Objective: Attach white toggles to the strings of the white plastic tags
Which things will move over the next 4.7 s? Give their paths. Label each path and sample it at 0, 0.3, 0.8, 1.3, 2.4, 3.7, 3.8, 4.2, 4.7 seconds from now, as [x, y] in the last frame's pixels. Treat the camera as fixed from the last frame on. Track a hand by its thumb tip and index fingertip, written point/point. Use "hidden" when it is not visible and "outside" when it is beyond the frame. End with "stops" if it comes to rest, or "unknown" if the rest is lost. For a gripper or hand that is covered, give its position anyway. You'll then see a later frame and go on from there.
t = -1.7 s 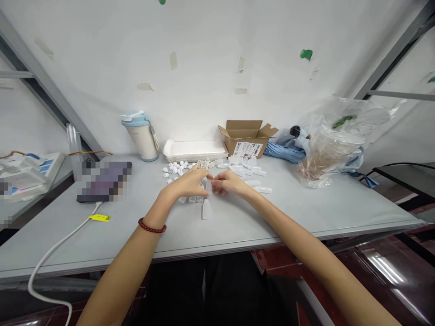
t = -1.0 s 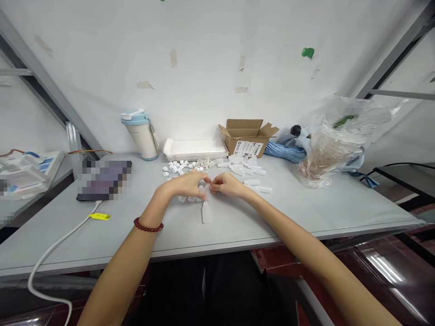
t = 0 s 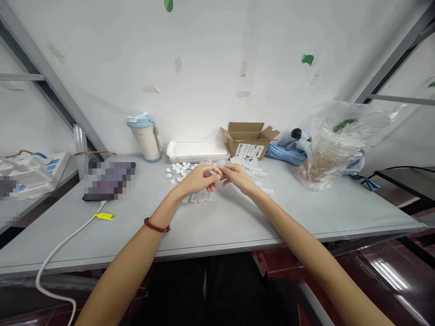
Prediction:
white plastic tag: [217, 177] [221, 175] [223, 169] [222, 171] [222, 170] [220, 169] stops
left hand: [222, 179]/[222, 180] [224, 179]/[225, 183] [213, 171]/[212, 172] [207, 165]/[206, 161] [211, 168]/[215, 167] [212, 170]/[216, 172] stops
right hand: [220, 170]/[219, 177] [219, 168]/[221, 174] [222, 171]/[221, 165] [221, 174]/[220, 167] [222, 176]/[218, 164] [220, 176]/[217, 163] [220, 176]/[217, 164] [218, 175]/[218, 168] [216, 172]/[222, 172]

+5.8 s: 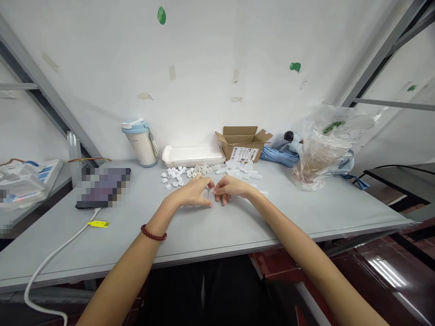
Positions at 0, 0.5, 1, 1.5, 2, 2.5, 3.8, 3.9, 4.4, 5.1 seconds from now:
white plastic tag: [250, 186] [250, 186] [250, 186] [246, 184] [232, 167] [225, 171] [218, 176] [218, 177] [214, 177] [212, 174]
left hand: [211, 205]/[213, 190] [212, 207]/[212, 191] [199, 175]/[204, 174] [196, 182]/[205, 182] [195, 183]/[202, 183] [191, 176]/[200, 174] [197, 166]/[200, 158] [200, 166]/[203, 158] [205, 168]/[207, 159] [207, 169]/[210, 162]
right hand: [212, 195]/[217, 198] [212, 194]/[215, 197] [246, 177]/[247, 177] [251, 187]/[247, 184] [232, 173]/[233, 170] [226, 177]/[226, 174] [220, 181]/[220, 177] [220, 181]/[219, 177] [217, 180]/[218, 177] [215, 179]/[213, 171]

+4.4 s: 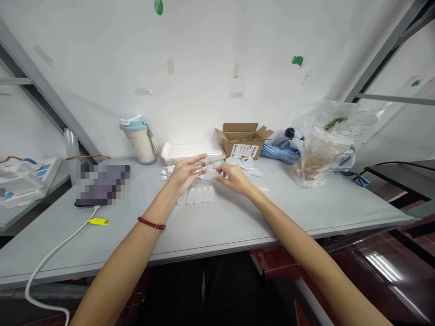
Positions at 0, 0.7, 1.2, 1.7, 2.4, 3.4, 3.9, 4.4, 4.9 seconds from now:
white plastic tag: [214, 174] [212, 172] [213, 169] [215, 171] [218, 190] stops
left hand: [204, 165]/[207, 156] [207, 166]/[210, 159] [210, 168]/[209, 157] [216, 180]/[217, 164] [221, 199]/[221, 186] [221, 203]/[217, 190] [208, 176]/[207, 175] [201, 177]/[203, 177] [188, 170]/[191, 169]
right hand: [217, 178]/[218, 175] [215, 177]/[213, 168] [215, 173]/[212, 165] [216, 174]/[213, 168] [218, 188]/[222, 191] [220, 191]/[220, 193] [229, 180]/[230, 184] [246, 188]/[246, 183] [244, 191]/[244, 187]

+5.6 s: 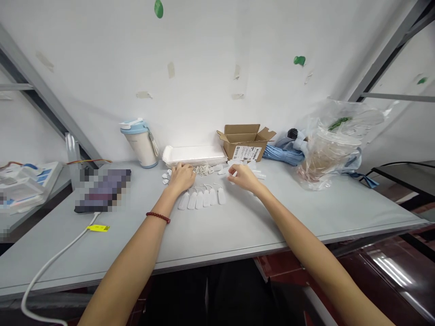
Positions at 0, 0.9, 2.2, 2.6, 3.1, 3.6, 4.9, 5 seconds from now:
white plastic tag: [229, 175] [227, 175] [216, 177] [215, 176] [217, 175] [218, 173] [228, 192] [228, 193]
left hand: [193, 172]/[196, 173] [189, 167]/[194, 161] [215, 173]/[213, 171] [215, 173]/[214, 171] [218, 174]/[218, 173] [216, 173]/[217, 173] [231, 200]/[230, 187] [231, 200]/[230, 188]
right hand: [229, 178]/[229, 175] [229, 178]/[228, 175] [216, 178]/[213, 175] [215, 179]/[214, 176] [216, 179]/[215, 172] [215, 177]/[217, 175] [227, 190]/[234, 195] [227, 190]/[234, 195]

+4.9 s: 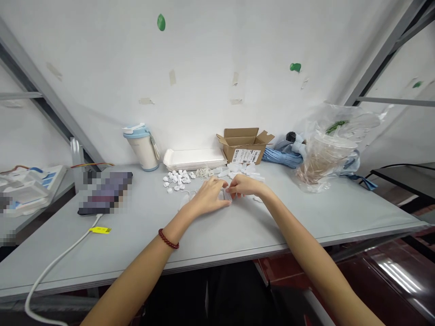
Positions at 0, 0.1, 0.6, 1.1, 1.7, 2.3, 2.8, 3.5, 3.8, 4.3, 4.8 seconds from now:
white plastic tag: hidden hidden hidden hidden [224, 173] [224, 174] [223, 173] [221, 171] [213, 176] [214, 176] [221, 172]
left hand: [230, 202]/[229, 190] [230, 203]/[229, 191] [223, 207]/[223, 196] [227, 207]/[220, 198] [226, 200]/[218, 190] [201, 177]/[207, 174] [205, 176]/[207, 173] [196, 170]/[202, 159] [209, 172]/[212, 171] [211, 173]/[216, 174] [218, 180]/[222, 172]
right hand: [227, 193]/[233, 197] [227, 193]/[233, 198] [226, 195]/[232, 199] [225, 195]/[230, 199] [224, 190]/[226, 195] [230, 174]/[225, 171] unknown

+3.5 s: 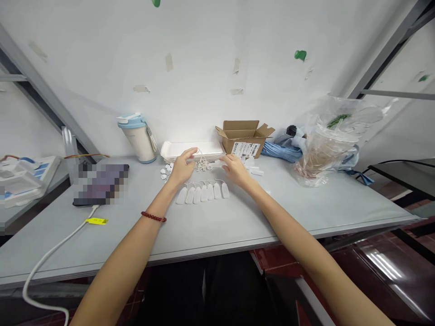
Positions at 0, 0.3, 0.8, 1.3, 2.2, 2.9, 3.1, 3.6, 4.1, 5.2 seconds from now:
white plastic tag: [220, 164] [211, 168] [212, 168] [219, 165] [232, 183] [231, 188] [230, 188] [229, 188] [228, 188] [226, 185]
left hand: [194, 162]/[200, 151] [206, 165]/[210, 164] [208, 166]/[214, 166] [216, 172]/[221, 165] [232, 188]/[232, 178] [233, 197]/[232, 186] [231, 196]/[231, 184] [230, 195]/[229, 183] [230, 194]/[227, 181] [194, 205]/[182, 187]
right hand: [226, 166]/[219, 162] [214, 171]/[210, 165] [214, 172]/[211, 162] [217, 168]/[221, 162] [228, 179]/[232, 184] [232, 184]/[233, 189] [231, 184]/[232, 189] [227, 184]/[230, 189] [225, 183]/[230, 190] [222, 198]/[222, 179]

